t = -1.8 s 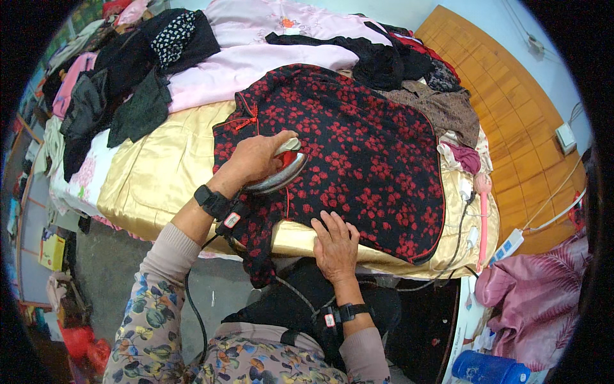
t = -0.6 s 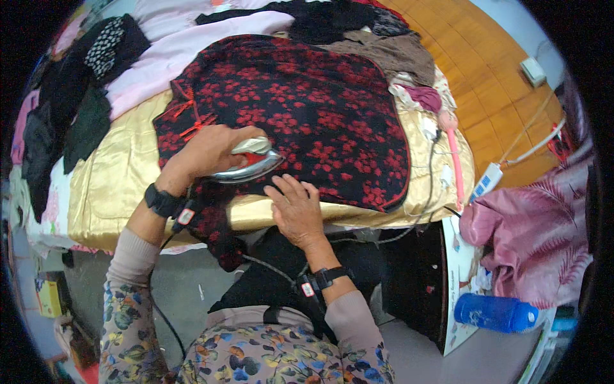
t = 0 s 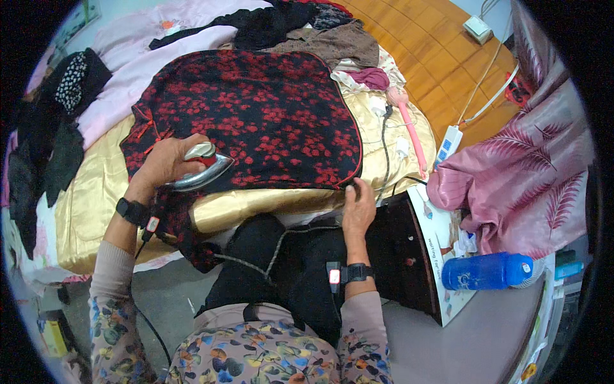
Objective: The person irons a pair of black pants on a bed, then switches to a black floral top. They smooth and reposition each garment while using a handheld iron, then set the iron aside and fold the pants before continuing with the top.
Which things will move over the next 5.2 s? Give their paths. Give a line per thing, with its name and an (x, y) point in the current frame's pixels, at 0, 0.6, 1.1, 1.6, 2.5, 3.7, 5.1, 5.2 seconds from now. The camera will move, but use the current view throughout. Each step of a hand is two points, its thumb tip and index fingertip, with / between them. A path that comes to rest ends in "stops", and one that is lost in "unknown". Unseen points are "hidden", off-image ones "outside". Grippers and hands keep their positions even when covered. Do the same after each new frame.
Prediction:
metal iron with white handle: (200, 167) (204, 171) (216, 174) (219, 173) (240, 168) (262, 176) (290, 171) (290, 171)
left hand: (200, 168)/(206, 144) (204, 174)/(196, 154) (217, 178)/(211, 157) (218, 177)/(213, 158) (240, 171)/(233, 153) (262, 177)/(256, 161) (291, 171)/(285, 154) (293, 171)/(287, 154)
right hand: (348, 186)/(355, 179) (349, 173)/(358, 183) (350, 173)/(359, 176) (311, 180)/(315, 173) (321, 179)/(323, 172) (323, 178)/(325, 173) (342, 175)/(347, 181) (343, 175)/(347, 184)

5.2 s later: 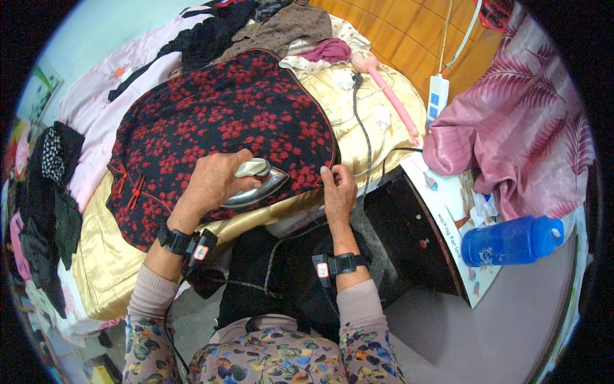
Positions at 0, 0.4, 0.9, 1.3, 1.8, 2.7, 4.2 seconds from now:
metal iron with white handle: (255, 183) (265, 182) (300, 185) (307, 181) (311, 179) (311, 169) (316, 160)
left hand: (257, 182)/(247, 167) (267, 182)/(258, 165) (302, 187)/(294, 166) (314, 180)/(302, 162) (318, 178)/(302, 161) (318, 164)/(302, 150) (324, 151)/(307, 137)
right hand: (323, 167)/(331, 174) (330, 170)/(336, 179) (334, 170)/(338, 169) (345, 168)/(341, 169) (347, 167)/(343, 170) (338, 168)/(339, 169) (328, 172)/(332, 171)

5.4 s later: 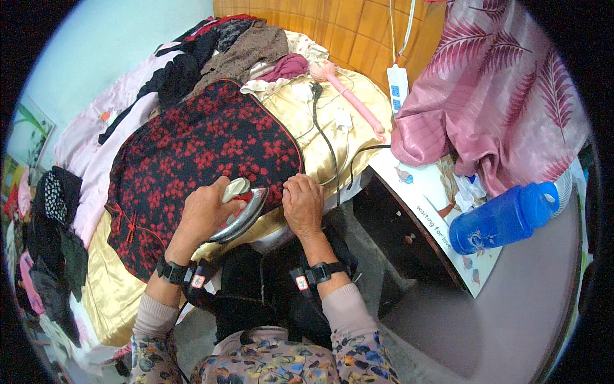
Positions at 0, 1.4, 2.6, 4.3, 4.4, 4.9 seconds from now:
metal iron with white handle: (236, 211) (268, 163) (276, 161) (260, 167) stops
black top with red flowers: (201, 161) (201, 161) (201, 161) (190, 177) (189, 178) (180, 175)
left hand: (244, 202)/(227, 193) (220, 179)/(212, 162) (254, 302)/(260, 260) (179, 244)/(176, 235) (170, 252)/(170, 241) (201, 217)/(197, 196)
right hand: (287, 189)/(287, 182) (293, 190)/(295, 186) (278, 139)/(283, 140) (260, 237)/(257, 245) (279, 242)/(279, 250) (287, 172)/(300, 162)

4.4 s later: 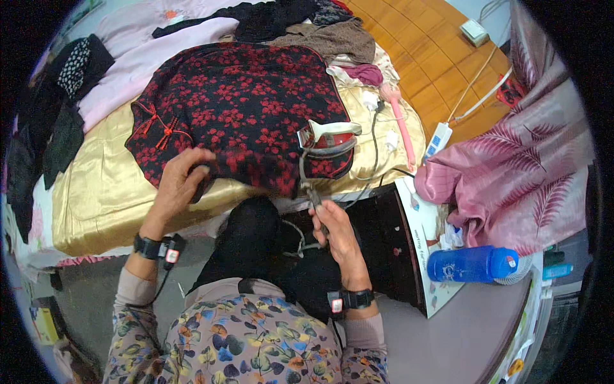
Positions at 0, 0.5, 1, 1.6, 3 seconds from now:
metal iron with white handle: (329, 140) (329, 140) (331, 142) (320, 137) (348, 123)
left hand: (203, 172)/(209, 161) (245, 154)/(252, 133) (255, 163)/(261, 144) stops
right hand: (317, 207)/(310, 214) (345, 156)/(351, 153) (342, 126)/(342, 128) (326, 131)/(338, 127) (353, 116)/(365, 112)

